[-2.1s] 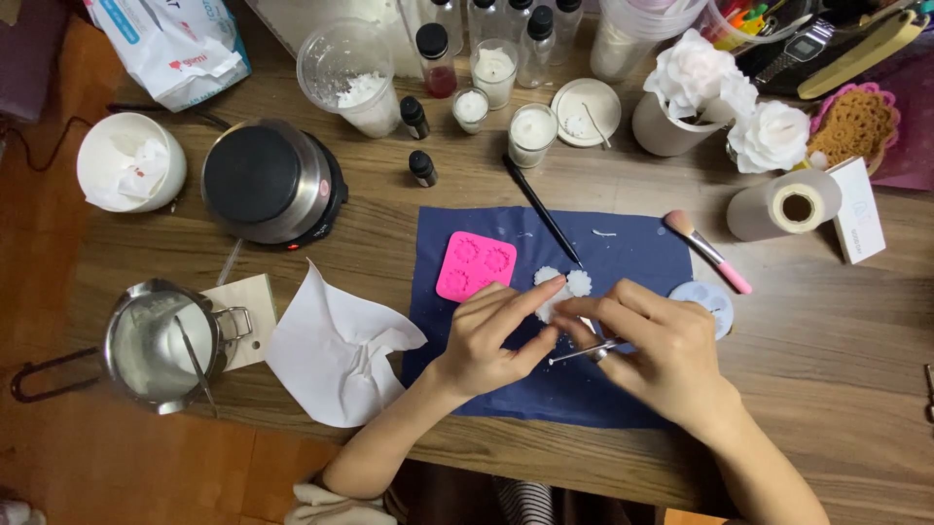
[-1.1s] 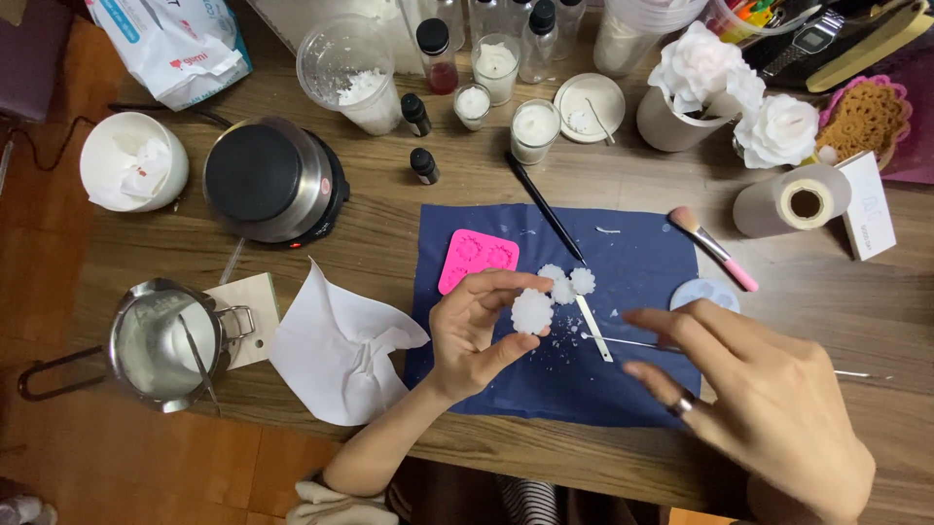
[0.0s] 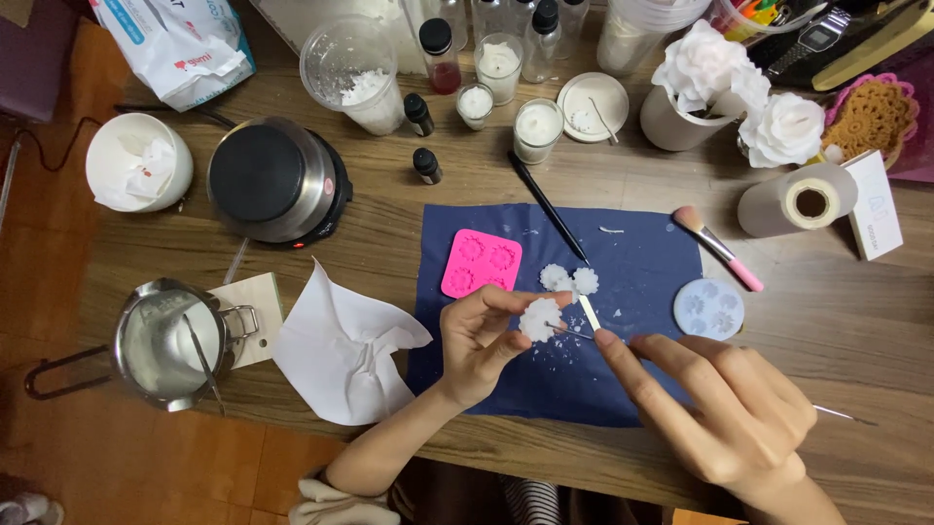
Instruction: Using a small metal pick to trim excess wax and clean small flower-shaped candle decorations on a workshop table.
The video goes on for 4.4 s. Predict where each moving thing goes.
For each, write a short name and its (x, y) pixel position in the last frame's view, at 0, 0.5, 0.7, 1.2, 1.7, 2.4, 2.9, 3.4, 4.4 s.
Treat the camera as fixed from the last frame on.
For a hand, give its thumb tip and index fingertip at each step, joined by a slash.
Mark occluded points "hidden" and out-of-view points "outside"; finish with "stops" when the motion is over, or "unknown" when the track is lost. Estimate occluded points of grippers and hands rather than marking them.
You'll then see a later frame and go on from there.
left hand: (526, 337)/(532, 315) (528, 333)/(520, 323) (529, 336)/(522, 327) (532, 339)/(525, 338) (540, 346)/(518, 341) (551, 352)/(533, 340) (554, 356)/(533, 348) (541, 348)/(527, 343) (550, 355)/(524, 347)
right hand: (638, 340)/(603, 331) (626, 336)/(596, 327) (621, 345)/(596, 328) (628, 361)/(595, 324) (626, 354)/(594, 326) (651, 348)/(612, 331) (644, 338)/(616, 336) (641, 356)/(611, 340) (645, 357)/(615, 337)

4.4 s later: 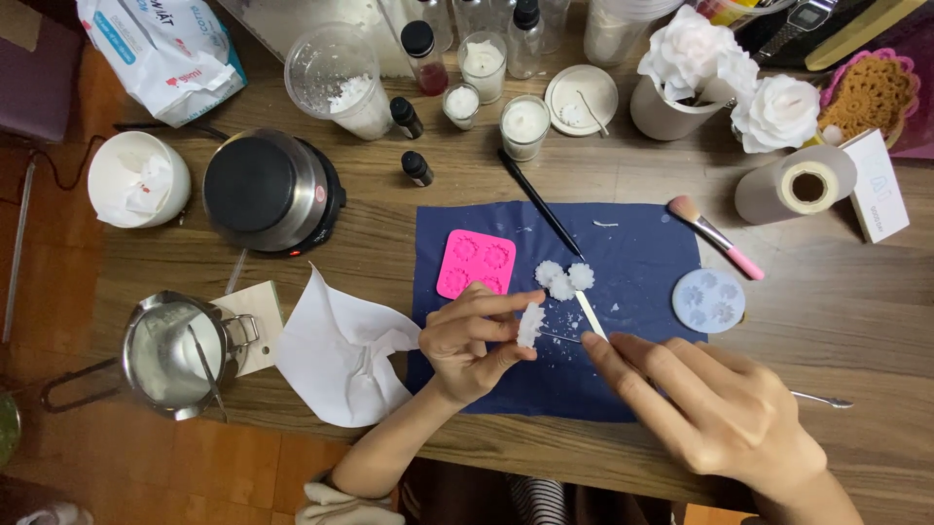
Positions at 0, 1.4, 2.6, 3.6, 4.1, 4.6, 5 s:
right hand: (629, 354)/(600, 334) (610, 355)/(593, 330) (607, 340)/(591, 322) (633, 331)/(587, 325) (605, 349)/(588, 327) (648, 333)/(605, 327) (634, 332)/(590, 322)

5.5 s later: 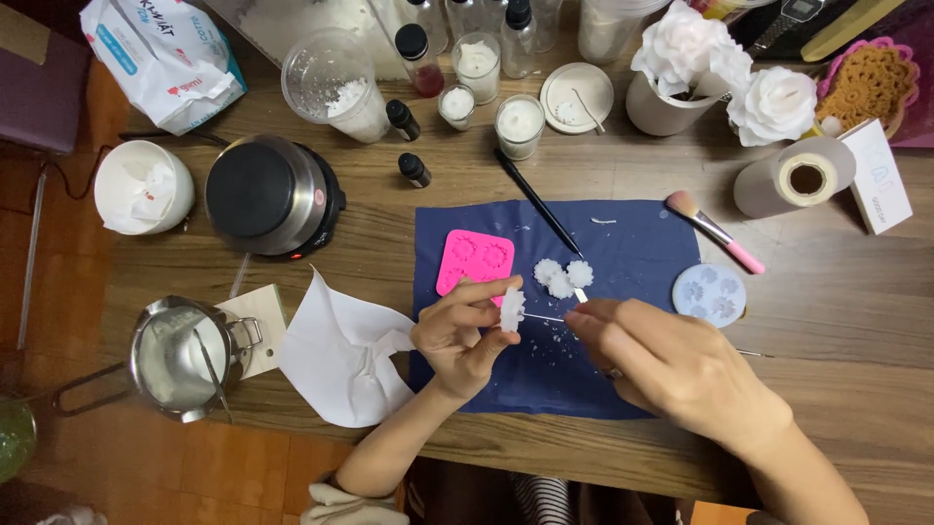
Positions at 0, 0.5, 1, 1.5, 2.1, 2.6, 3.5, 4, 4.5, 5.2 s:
white wax flower: (512, 309) (509, 311) (515, 316) (521, 319) (519, 315) (515, 311) (515, 307) (527, 315) (501, 300) (497, 293)
thin metal pick: (555, 319) (550, 317) (556, 322) (562, 330) (559, 324) (552, 318) (550, 318) (564, 325) (796, 285) (778, 303)
left hand: (517, 334)/(497, 328) (515, 334)/(494, 332) (522, 343)/(506, 335) (527, 345)/(512, 325) (522, 342)/(511, 333) (516, 334)/(504, 331) (520, 328)/(503, 330) (528, 342)/(516, 330) (481, 316)/(502, 281) (478, 308)/(502, 271)
right hand: (612, 333)/(581, 319) (592, 329)/(573, 313) (622, 335)/(576, 318) (627, 339)/(586, 320) (609, 326)/(582, 310) (594, 326)/(574, 318) (627, 342)/(570, 324) (611, 339)/(586, 326) (614, 335)/(621, 336) (561, 355)/(632, 347)

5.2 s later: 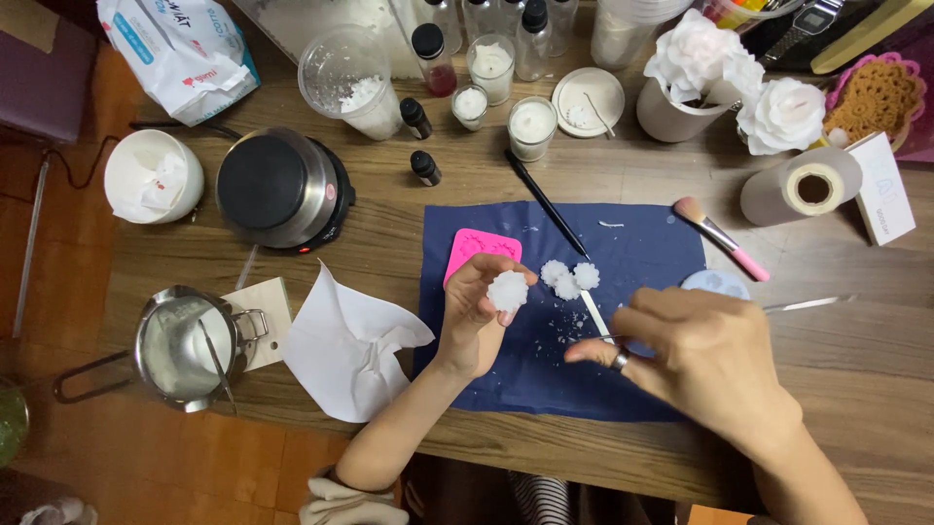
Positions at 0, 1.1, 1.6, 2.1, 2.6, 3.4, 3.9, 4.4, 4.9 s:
white wax flower: (506, 290) (536, 325) (505, 306) (506, 286) (497, 249) (502, 309) (486, 280) (493, 266) (482, 263)
thin metal pick: (788, 306) (779, 324) (751, 344) (722, 366) (638, 217) (394, 207) (336, 209) stops
left hand: (488, 305)/(511, 269) (521, 343)/(547, 301) (483, 315)/(520, 285) (492, 302)/(505, 265) (494, 260)/(504, 243) (510, 320)/(481, 287) (504, 305)/(476, 257) (516, 294)/(484, 240) (494, 285)/(456, 241)
right hand: (570, 353)/(641, 347) (588, 324)/(605, 315) (633, 358)/(608, 349) (727, 326)/(673, 368) (684, 276)/(639, 207) (434, 243)/(406, 208) (401, 257)/(355, 221) (396, 261)/(352, 220) (394, 262)/(356, 220)

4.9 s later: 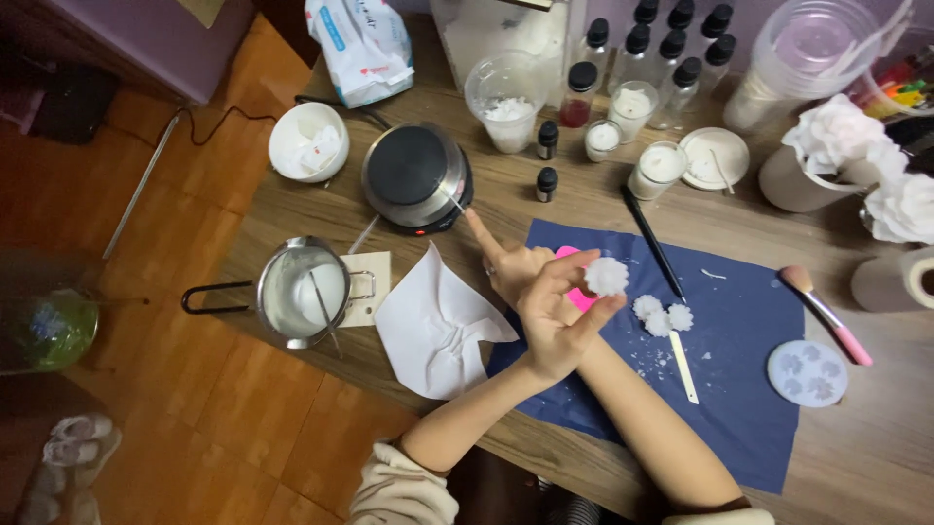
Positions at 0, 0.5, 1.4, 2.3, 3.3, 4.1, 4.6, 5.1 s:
white wax flower: (606, 276) (613, 275) (610, 275) (608, 281) (647, 352) (637, 347) (639, 348) (629, 344)
thin metal pick: (458, 204) (459, 206) (460, 205) (459, 205) (512, 285) (503, 308) (508, 259) (447, 215)
left hand: (612, 298)/(585, 251) (621, 296)/(596, 250) (620, 292)/(594, 247) (620, 297)/(595, 255) (659, 363)/(642, 332) (644, 351)/(638, 324) (646, 352)/(635, 325) (631, 353)/(624, 327)
right hand: (496, 263)/(476, 217) (503, 264)/(480, 215) (506, 258)/(473, 212) (506, 263)/(479, 219) (543, 288)/(549, 297) (546, 298)/(550, 305) (551, 269)/(558, 274) (491, 255)/(461, 223)

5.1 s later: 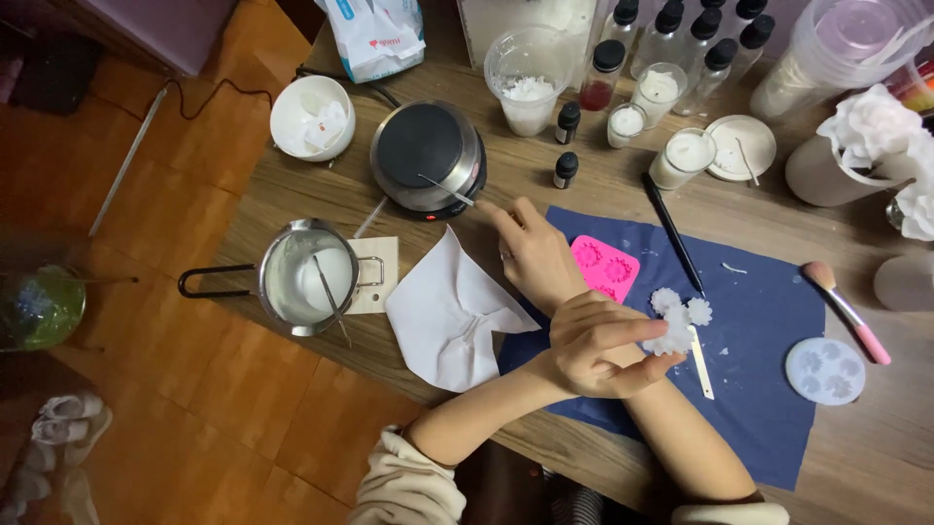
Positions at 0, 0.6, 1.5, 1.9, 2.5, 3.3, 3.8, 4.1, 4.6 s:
white wax flower: (668, 340) (674, 344) (675, 348) (677, 350) (668, 322) (668, 296) (668, 297) stops
thin metal pick: (464, 198) (478, 195) (478, 199) (478, 199) (843, 234) (736, 341) (744, 342) stops
left hand: (670, 349)/(663, 322) (679, 352)/(667, 328) (682, 356)/(673, 332) (687, 354)/(674, 331) (675, 340)/(657, 308) (669, 305)/(662, 280) (673, 306)/(666, 281) (674, 309)/(667, 285) (672, 311)/(667, 293)
right hand: (509, 241)/(478, 207) (517, 242)/(491, 208) (517, 251)/(490, 214) (515, 246)/(491, 216) (883, 276)/(866, 243) (800, 349)/(772, 344) (790, 351)/(777, 349) (802, 366)/(778, 350) (800, 365)/(773, 349)

